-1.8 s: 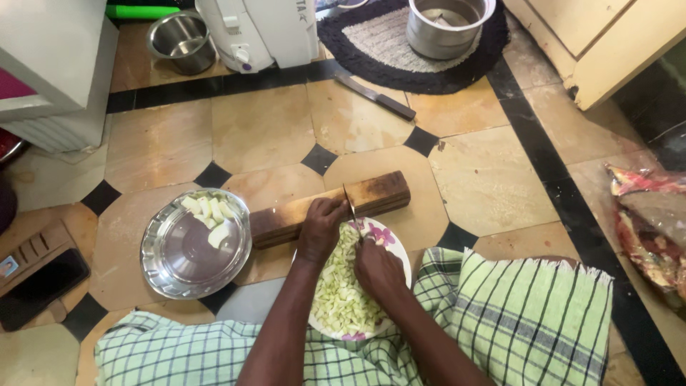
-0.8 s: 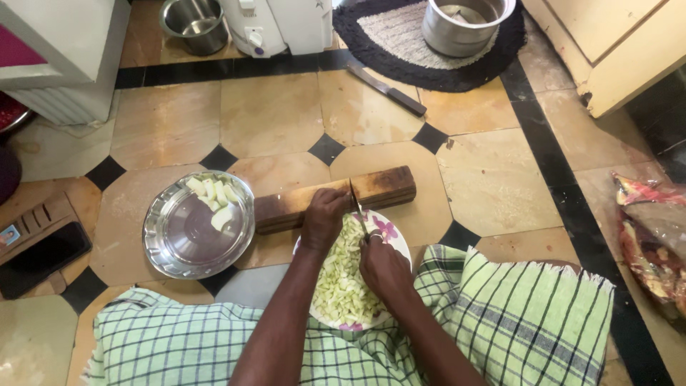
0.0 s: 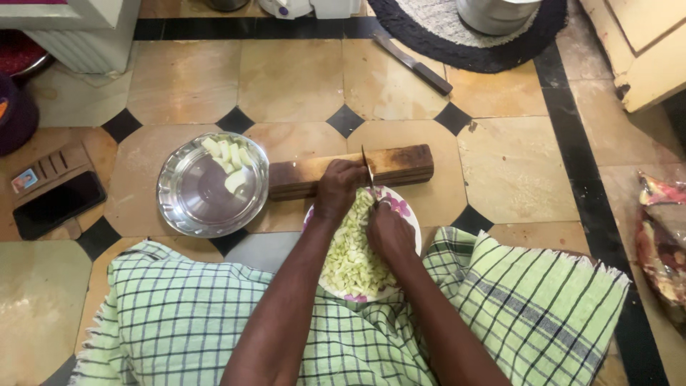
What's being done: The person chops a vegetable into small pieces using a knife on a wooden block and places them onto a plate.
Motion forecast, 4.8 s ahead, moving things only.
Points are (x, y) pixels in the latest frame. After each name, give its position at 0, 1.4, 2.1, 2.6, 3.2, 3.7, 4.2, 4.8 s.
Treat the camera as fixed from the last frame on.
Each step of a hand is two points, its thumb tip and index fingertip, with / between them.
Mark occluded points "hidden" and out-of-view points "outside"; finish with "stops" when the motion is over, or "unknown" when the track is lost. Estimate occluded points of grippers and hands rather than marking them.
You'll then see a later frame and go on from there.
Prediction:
knife with black and yellow handle: (371, 180) (365, 180) (362, 174) (362, 184) (362, 184) (361, 188) (364, 187) (388, 181)
small pale green vegetable slice: (363, 174) (357, 171) (355, 168) (354, 173) (353, 172) (351, 175) (349, 172) hidden
left hand: (356, 176)/(365, 170) (356, 171)/(357, 167) (353, 168)/(354, 164) (352, 171)/(353, 165) (350, 170)/(352, 165) (348, 172)/(350, 166) (350, 174)/(347, 167) (333, 214)/(338, 204)
right hand: (372, 210)/(384, 212) (363, 205)/(375, 210) (360, 197)/(373, 204) (363, 210)/(374, 215) (363, 210)/(375, 216) (361, 214)/(373, 219) (367, 210)/(377, 209) (394, 206)/(404, 201)

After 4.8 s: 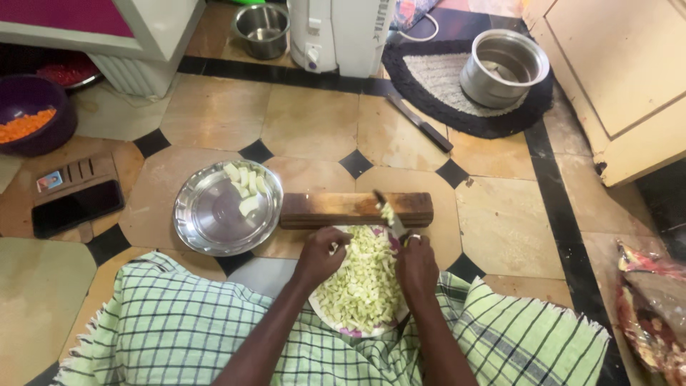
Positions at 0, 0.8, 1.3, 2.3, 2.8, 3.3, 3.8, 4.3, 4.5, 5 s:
knife with black and yellow handle: (396, 222) (393, 252) (392, 252) (397, 239) (394, 235) (390, 236) (403, 226) (409, 229) (403, 230) (391, 229)
pale green vegetable wedge: (250, 205) (250, 205) (250, 205) (250, 205) (250, 205) (259, 212) (360, 208) (375, 209) stops
left hand: (343, 248)/(349, 239) (374, 270)/(383, 246) (382, 257)/(387, 244) (352, 272)/(359, 261) (279, 228)/(276, 223) (260, 217)/(258, 208) (355, 210)/(360, 205) (372, 224)/(378, 206) (372, 214)/(381, 205) (367, 216)/(387, 209)
right hand: (400, 246)/(409, 242) (402, 270)/(408, 260) (401, 270)/(408, 260) (400, 259)/(411, 250) (398, 256)/(408, 248) (397, 256)/(406, 250) (404, 251)/(412, 248) (405, 251)/(408, 252) (401, 255)/(406, 256) (390, 255)/(398, 259)

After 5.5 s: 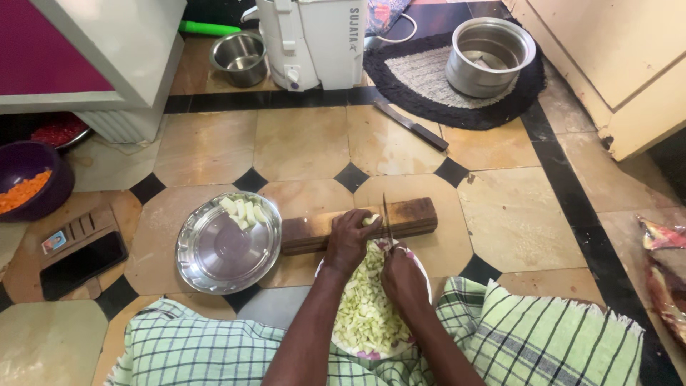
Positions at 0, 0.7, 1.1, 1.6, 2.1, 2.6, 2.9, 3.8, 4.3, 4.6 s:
knife with black and yellow handle: (389, 229) (385, 236) (384, 224) (382, 224) (378, 223) (379, 233) (380, 229) (382, 243) (377, 229) (381, 238)
right hand: (389, 256)/(396, 255) (384, 263)/(394, 263) (383, 246)/(392, 250) (381, 247)/(390, 250) (381, 248)/(389, 248) (378, 265)/(385, 262) (376, 255)/(384, 254) (380, 269)/(389, 275) (376, 260)/(387, 257) (378, 266)/(387, 271)

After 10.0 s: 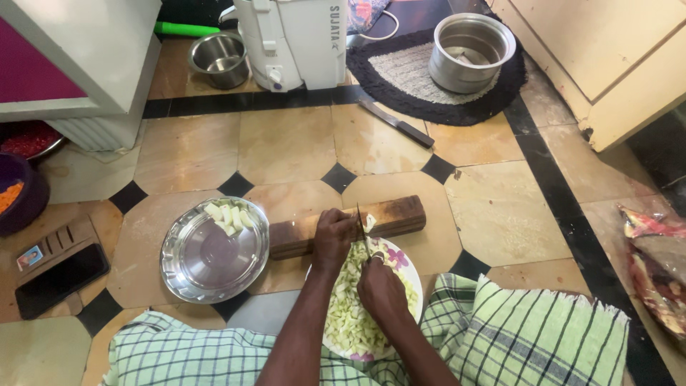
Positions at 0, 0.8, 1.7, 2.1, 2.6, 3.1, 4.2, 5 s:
right hand: (365, 264)/(373, 270) (368, 253)/(373, 252) (369, 266)/(378, 268) (368, 263)/(375, 265) (363, 248)/(372, 252) (367, 264)/(376, 268) (364, 263)/(374, 267) (362, 269)/(373, 271)

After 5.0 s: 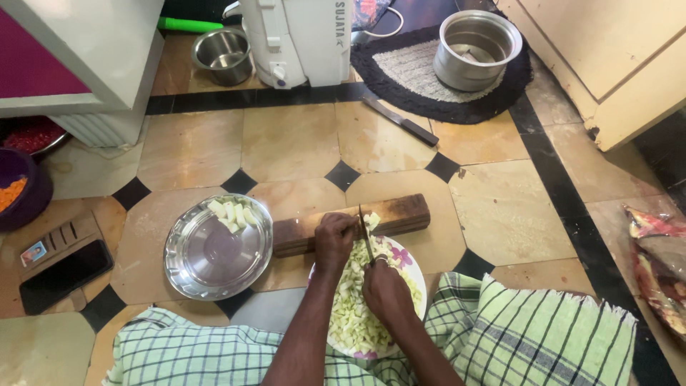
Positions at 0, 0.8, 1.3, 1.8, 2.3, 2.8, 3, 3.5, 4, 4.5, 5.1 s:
knife with black and yellow handle: (367, 239) (359, 221) (365, 237) (360, 227) (392, 228) (392, 223) (390, 224) (398, 257) (390, 249) (389, 239) (393, 223)
small clump of diced vegetable: (372, 220) (372, 220) (372, 220) (372, 220) (370, 220) (375, 237) (377, 243) hidden hidden hidden hidden
left hand: (353, 225)/(355, 219) (354, 225)/(354, 221) (350, 225)/(354, 219) (350, 224)/(351, 220) (374, 232)/(366, 213) (369, 240)/(376, 230) (370, 256)/(374, 250) (372, 259)/(370, 230) (383, 283)/(393, 258) (359, 226)/(356, 224) (364, 179)/(369, 177)
right hand: (367, 268)/(377, 270) (360, 243)/(370, 248) (366, 266)/(375, 271) (359, 247)/(364, 261) (394, 250)/(410, 247) (394, 246)/(406, 242) (392, 245)/(404, 242) (404, 277)/(411, 264) (405, 273)/(410, 260) (403, 258)/(408, 255) (410, 231)/(403, 254)

